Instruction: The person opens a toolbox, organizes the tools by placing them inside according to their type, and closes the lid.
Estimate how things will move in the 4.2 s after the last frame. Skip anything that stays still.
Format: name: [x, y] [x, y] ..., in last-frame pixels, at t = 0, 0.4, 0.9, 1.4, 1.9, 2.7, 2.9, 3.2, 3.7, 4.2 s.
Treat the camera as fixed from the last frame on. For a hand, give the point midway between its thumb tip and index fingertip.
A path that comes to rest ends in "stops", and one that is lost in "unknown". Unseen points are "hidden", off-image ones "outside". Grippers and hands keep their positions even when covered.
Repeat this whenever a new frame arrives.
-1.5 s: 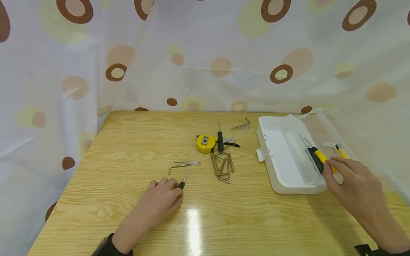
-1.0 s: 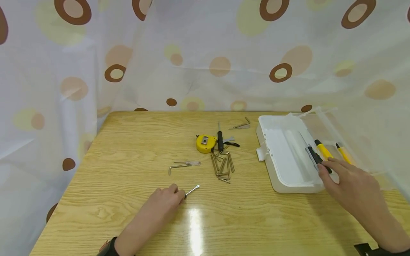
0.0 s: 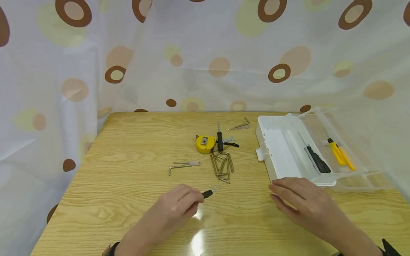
small black screwdriver: [208, 193] [232, 213] [240, 229] [290, 184] [331, 154] [317, 154] stops
brass hex key: [178, 168] [178, 168] [178, 168] [178, 168] [178, 168] [178, 168] [178, 168] [179, 171] [176, 173] [213, 183]
left hand: [206, 199] [225, 220] [238, 235] [219, 206] [185, 192] [177, 167] [177, 168] [176, 169] [177, 174] [207, 187]
right hand: [274, 190] [250, 218] [253, 236] [295, 188] [332, 160] [321, 160] [322, 162] [320, 161] [311, 159] [272, 187]

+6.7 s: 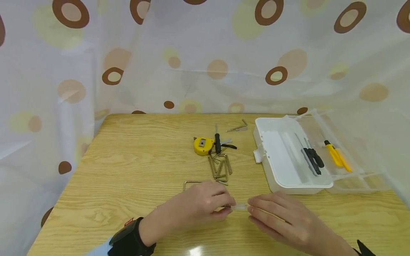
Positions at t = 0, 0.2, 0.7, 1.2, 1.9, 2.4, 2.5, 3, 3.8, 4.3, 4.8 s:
clear-handled mini screwdriver: [235, 207] [241, 213] [271, 181] [312, 147] [312, 146] hidden hidden hidden hidden hidden hidden
large black screwdriver: [217, 140] [217, 140] [217, 140] [217, 140] [217, 140] [217, 140] [217, 140] [218, 139] [230, 167] [246, 201] [247, 206]
left hand: [236, 205] [241, 211] [220, 194] [172, 189] [182, 179] [219, 144] [223, 144] [224, 151] [230, 173] [243, 205] [242, 210]
right hand: [253, 213] [253, 220] [282, 188] [324, 157] [318, 161] [313, 169] [311, 171] [307, 175] [288, 186] [265, 206] [263, 206]

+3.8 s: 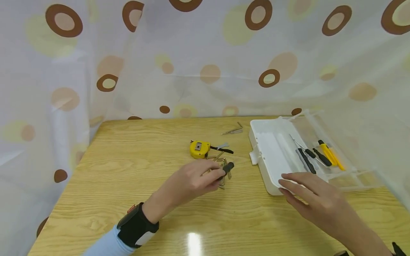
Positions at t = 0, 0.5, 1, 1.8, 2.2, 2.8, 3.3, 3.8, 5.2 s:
large black screwdriver: [226, 169] [242, 202] [242, 207] [308, 141] [306, 141] [303, 143] [298, 143] stops
clear-handled mini screwdriver: [234, 132] [234, 132] [234, 132] [234, 132] [234, 132] [234, 132] [234, 132] [234, 132] [246, 152]
left hand: [226, 175] [239, 207] [238, 211] [178, 186] [168, 189] [166, 191] [192, 158] [231, 137] [241, 151]
right hand: [283, 186] [261, 206] [259, 206] [314, 152] [313, 153] [310, 152] [309, 152] [308, 169] [304, 175]

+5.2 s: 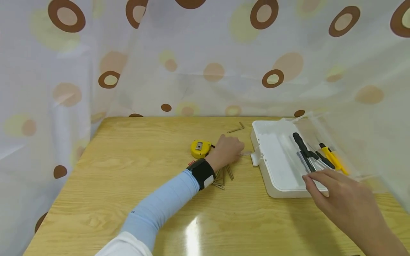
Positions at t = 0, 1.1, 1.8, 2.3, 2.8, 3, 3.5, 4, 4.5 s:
clear-handled mini screwdriver: [247, 153] [266, 177] [274, 186] [302, 163] [317, 152] [314, 157] [313, 159] hidden hidden
long brass hex key: [163, 206] [163, 206] [163, 206] [163, 206] [163, 206] [163, 206] [162, 206] [167, 208] [167, 216]
left hand: [242, 151] [269, 178] [267, 186] [230, 182] [178, 178] [171, 189] [170, 207] [169, 207] [173, 204]
right hand: [306, 177] [283, 185] [284, 192] [306, 169] [318, 158] [318, 161] [315, 161] [302, 165] [279, 176]

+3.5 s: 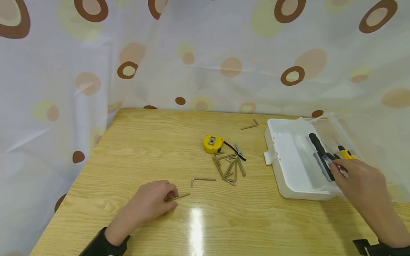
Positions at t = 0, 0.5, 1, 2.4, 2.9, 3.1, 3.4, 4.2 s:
long brass hex key: [177, 198] [181, 201] [182, 208] [232, 216] [234, 218] [236, 217] [250, 203] [379, 143]
left hand: [182, 199] [181, 199] [185, 196] [233, 214] [235, 216] [235, 215] [225, 204] [186, 181]
right hand: [333, 164] [321, 167] [295, 178] [248, 227] [250, 227] [253, 224] [269, 210] [383, 152]

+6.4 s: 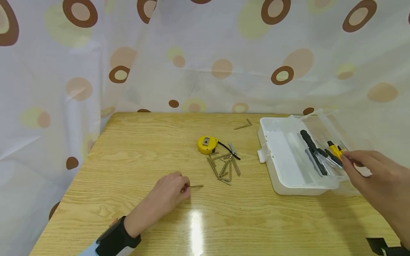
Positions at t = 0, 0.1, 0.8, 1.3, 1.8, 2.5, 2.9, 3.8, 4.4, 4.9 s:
brass hex key: [193, 186] [193, 187] [220, 191] [232, 206] [239, 210] [322, 155] [362, 141] [355, 152] stops
left hand: [193, 187] [194, 187] [214, 194] [228, 207] [235, 210] [189, 186] [178, 185] [191, 185] [216, 171] [222, 177]
right hand: [343, 156] [340, 156] [282, 185] [254, 210] [257, 218] [332, 162] [365, 150] [366, 153] [345, 156] [301, 172]

